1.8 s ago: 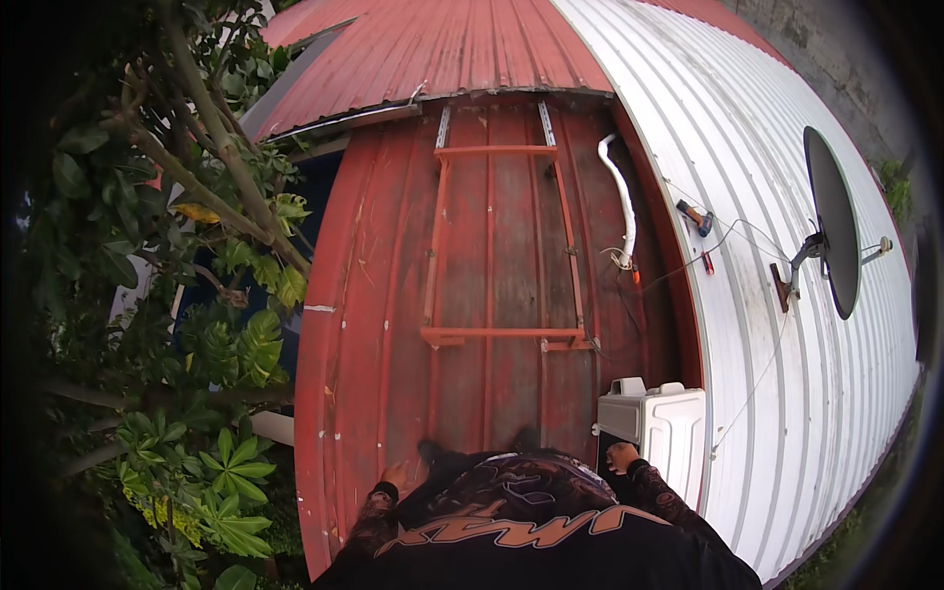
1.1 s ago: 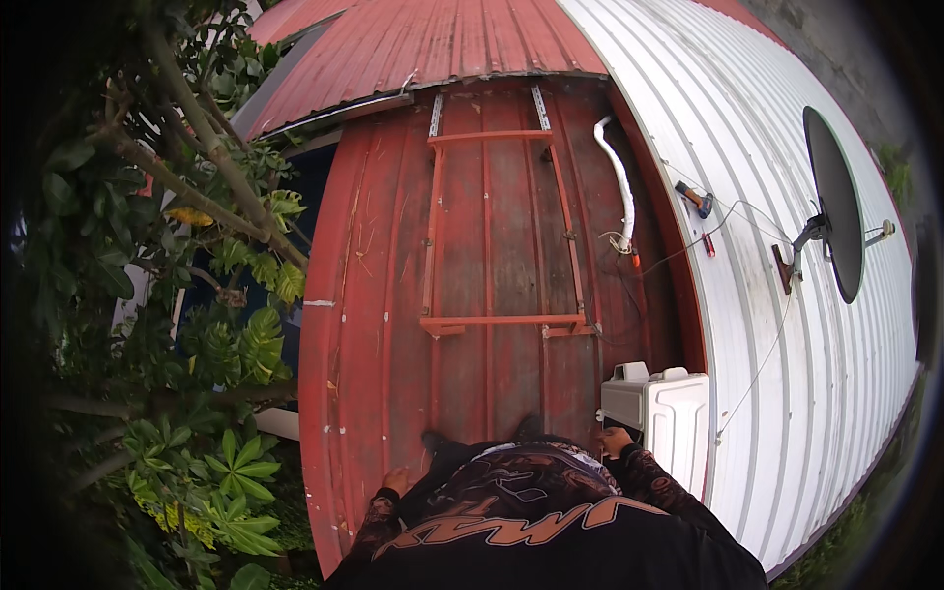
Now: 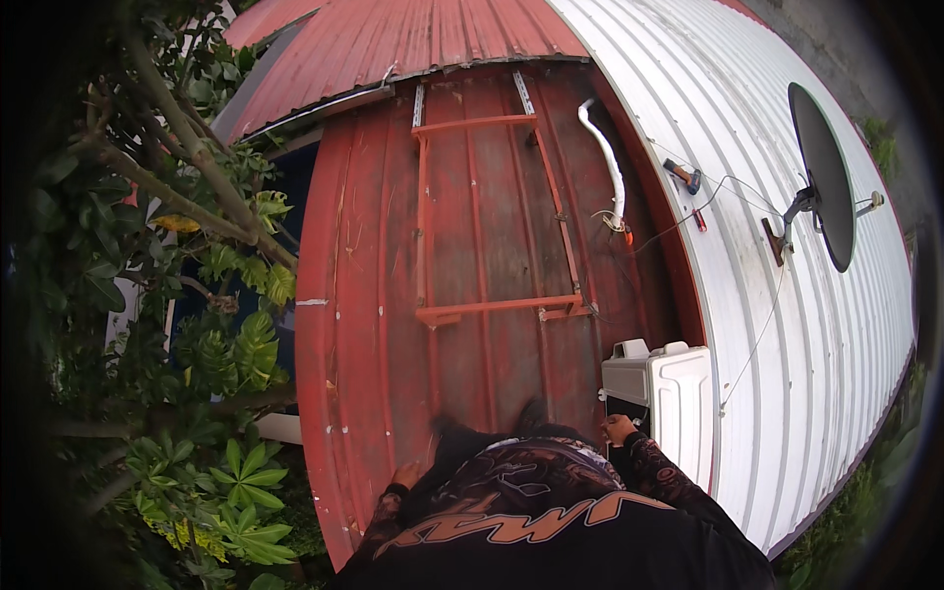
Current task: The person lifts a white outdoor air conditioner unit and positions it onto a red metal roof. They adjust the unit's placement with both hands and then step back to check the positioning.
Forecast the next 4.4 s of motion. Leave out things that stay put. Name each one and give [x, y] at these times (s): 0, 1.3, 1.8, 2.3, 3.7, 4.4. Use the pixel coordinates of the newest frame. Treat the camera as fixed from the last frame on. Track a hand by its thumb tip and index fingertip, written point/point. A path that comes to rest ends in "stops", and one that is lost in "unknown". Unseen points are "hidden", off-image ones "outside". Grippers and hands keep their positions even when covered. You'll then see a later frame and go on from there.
left hand: [418, 464]/[415, 464] [370, 403]/[372, 409] [375, 400]/[376, 404] [374, 407]/[372, 410] stops
right hand: [602, 426]/[601, 427] [539, 488]/[540, 485] [542, 479]/[544, 476] [539, 483]/[540, 481] [534, 490]/[536, 489] [533, 489]/[534, 489]

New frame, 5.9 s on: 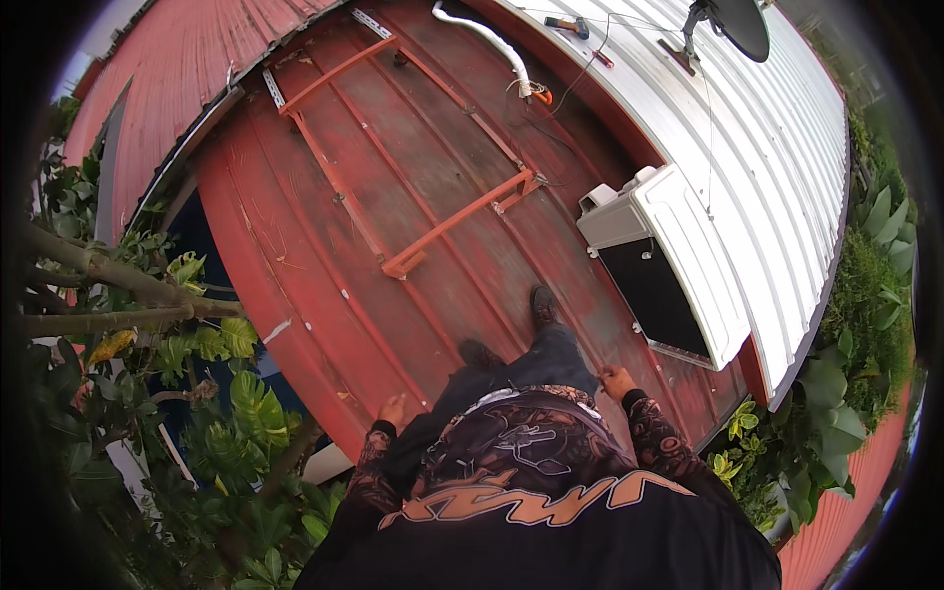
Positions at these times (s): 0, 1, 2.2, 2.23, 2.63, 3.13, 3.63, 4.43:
white outdoor air conditioner unit: [667, 265] [667, 265] [664, 268] [664, 267] [667, 265] [673, 261] [658, 276] [647, 270]
left hand: [403, 394]/[399, 394] [503, 402]/[484, 406] [538, 435]/[503, 435] [538, 435]/[503, 435] [536, 436]/[501, 437] [540, 433]/[508, 433] [537, 433]/[504, 431] [516, 416]/[490, 406]
right hand: [599, 378]/[600, 375] [727, 364]/[722, 371] [729, 354]/[718, 360] [730, 353]/[718, 359] [734, 344]/[721, 348] [734, 342]/[718, 343] [702, 368]/[684, 368] [658, 360]/[636, 359]

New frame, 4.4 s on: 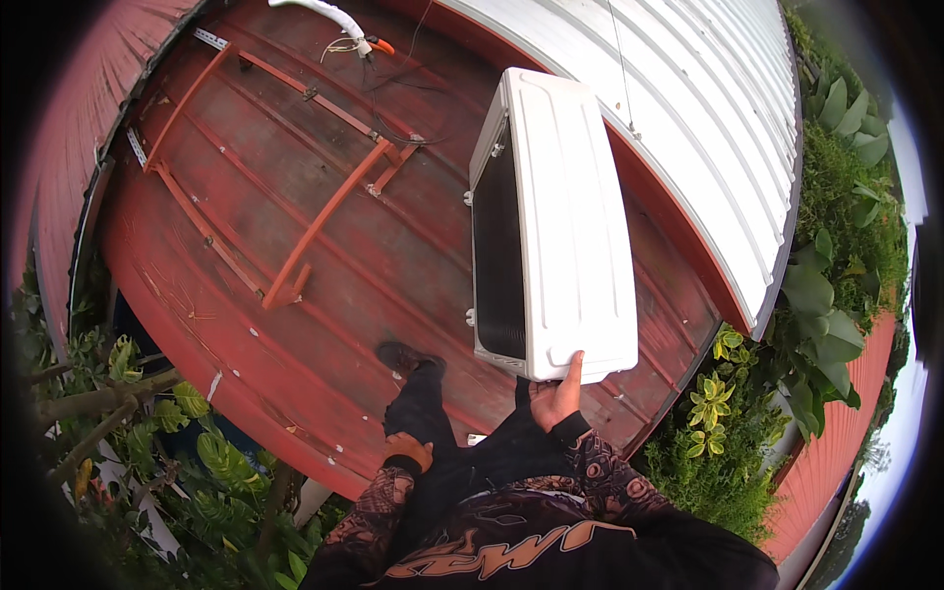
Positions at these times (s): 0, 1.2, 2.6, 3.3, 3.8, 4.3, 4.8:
white outdoor air conditioner unit: [552, 229] [513, 255] [512, 257] [502, 300] [453, 376] [357, 370] [294, 302]
left hand: [432, 440]/[403, 433] [419, 360]/[430, 369] [422, 385]/[431, 379] [360, 397]/[375, 388] [268, 481]/[287, 473] [172, 482]/[187, 469] [105, 430]/[116, 416]
right hand: [585, 354]/[559, 351] [462, 368]/[423, 375] [592, 109]/[584, 120] [640, 179]/[625, 190] [652, 232]/[627, 241] [648, 260]/[610, 255] [537, 141]/[507, 150]

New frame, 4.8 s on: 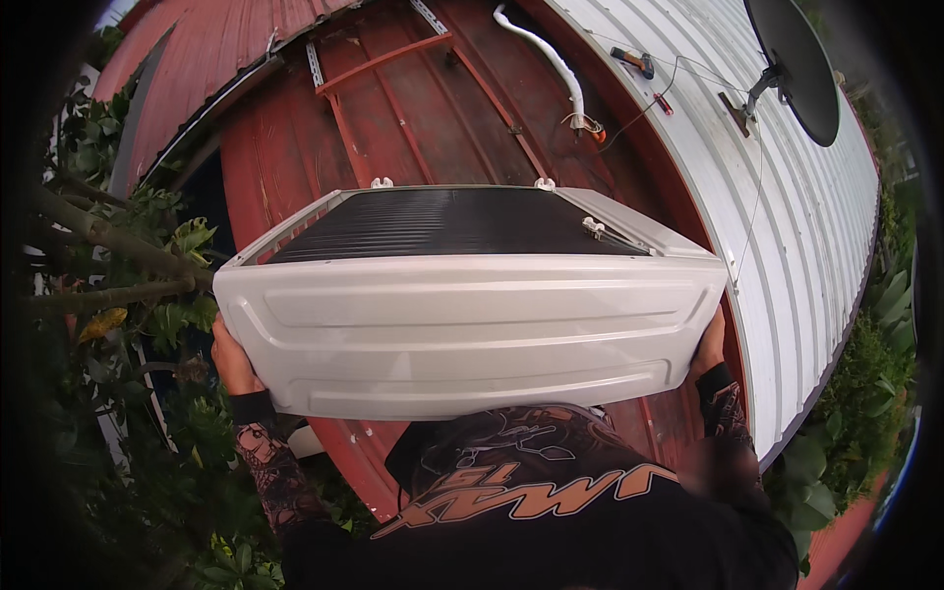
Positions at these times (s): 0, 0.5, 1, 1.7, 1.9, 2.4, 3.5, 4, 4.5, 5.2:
white outdoor air conditioner unit: [472, 305] [479, 207] [447, 220] [372, 244] [373, 243] [368, 222] [422, 25] [406, 23] [337, 2] outside
left hand: [216, 313]/[235, 306] [227, 272]/[247, 278] [229, 310]/[247, 313] [254, 418]/[270, 406] [255, 430]/[268, 415] [235, 404]/[253, 398] [257, 15]/[267, 26] [270, 21]/[278, 32] [228, 60]/[238, 67] [240, 56]/[249, 64]
right hand: [714, 296]/[692, 290] [686, 190]/[667, 196] [661, 162]/[643, 172] [495, 82]/[492, 99] [481, 83]/[480, 105] [494, 84]/[489, 105] [622, 82]/[605, 87] [597, 63]/[582, 70] outside outside

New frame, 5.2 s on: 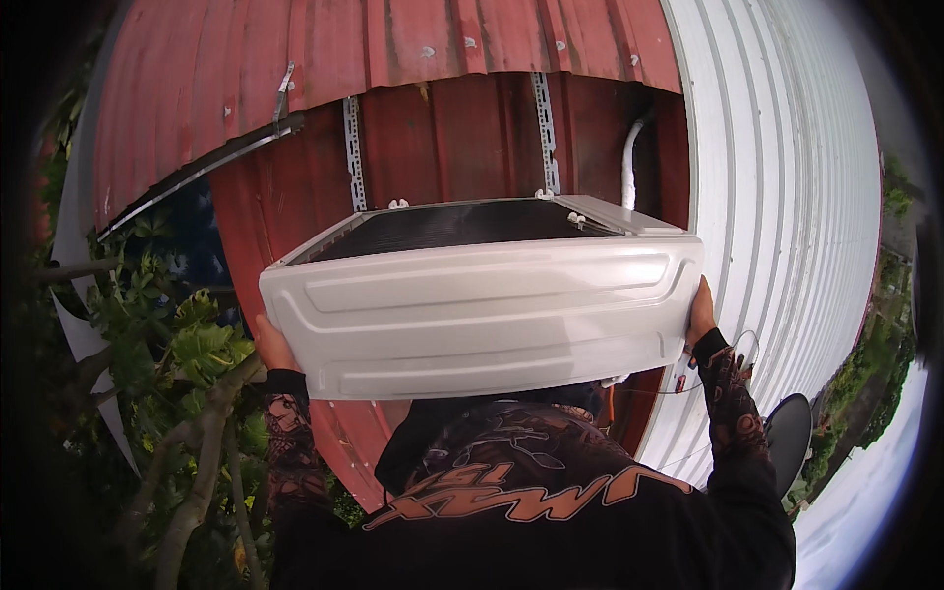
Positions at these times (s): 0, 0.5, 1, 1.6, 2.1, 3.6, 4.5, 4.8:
white outdoor air conditioner unit: [482, 299] [513, 263] [509, 255] [512, 250] [514, 249] stops
left hand: [260, 313]/[278, 308] [297, 294]/[313, 294] [295, 271]/[311, 273] [289, 266]/[303, 268] [290, 263]/[308, 272] [286, 236]/[298, 253] stops
right hand: [696, 273]/[676, 271] [697, 234]/[679, 236] [697, 242]/[680, 241] [701, 230]/[685, 237] [685, 191]/[699, 208] [683, 175]/[690, 195] stops

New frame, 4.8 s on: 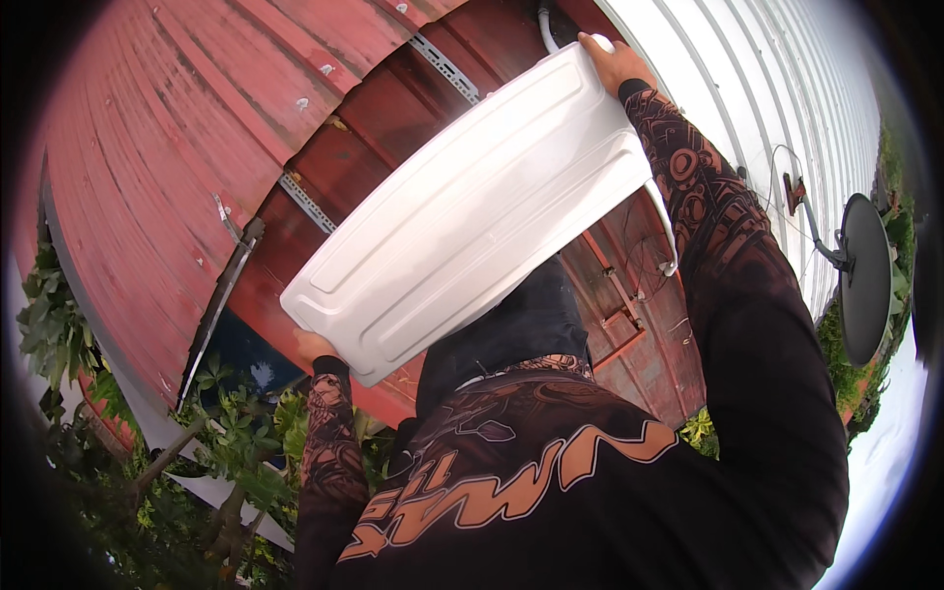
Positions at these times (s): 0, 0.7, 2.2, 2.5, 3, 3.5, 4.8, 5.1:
white outdoor air conditioner unit: [466, 215] [462, 218] [429, 203] [399, 214] [432, 215] [440, 219] [448, 236] [455, 239]
left hand: [293, 327]/[314, 326] [299, 329]/[320, 330] [301, 316]/[322, 306] [298, 319]/[318, 309] [301, 314]/[321, 304] [298, 320]/[322, 309] [311, 325]/[330, 321] [312, 327]/[332, 326]
right hand: [582, 41]/[614, 43] [586, 40]/[618, 47] [561, 18]/[600, 29] [518, 38]/[563, 38] [543, 34]/[595, 34] [547, 33]/[606, 28] [536, 92]/[586, 67] [535, 99]/[585, 72]

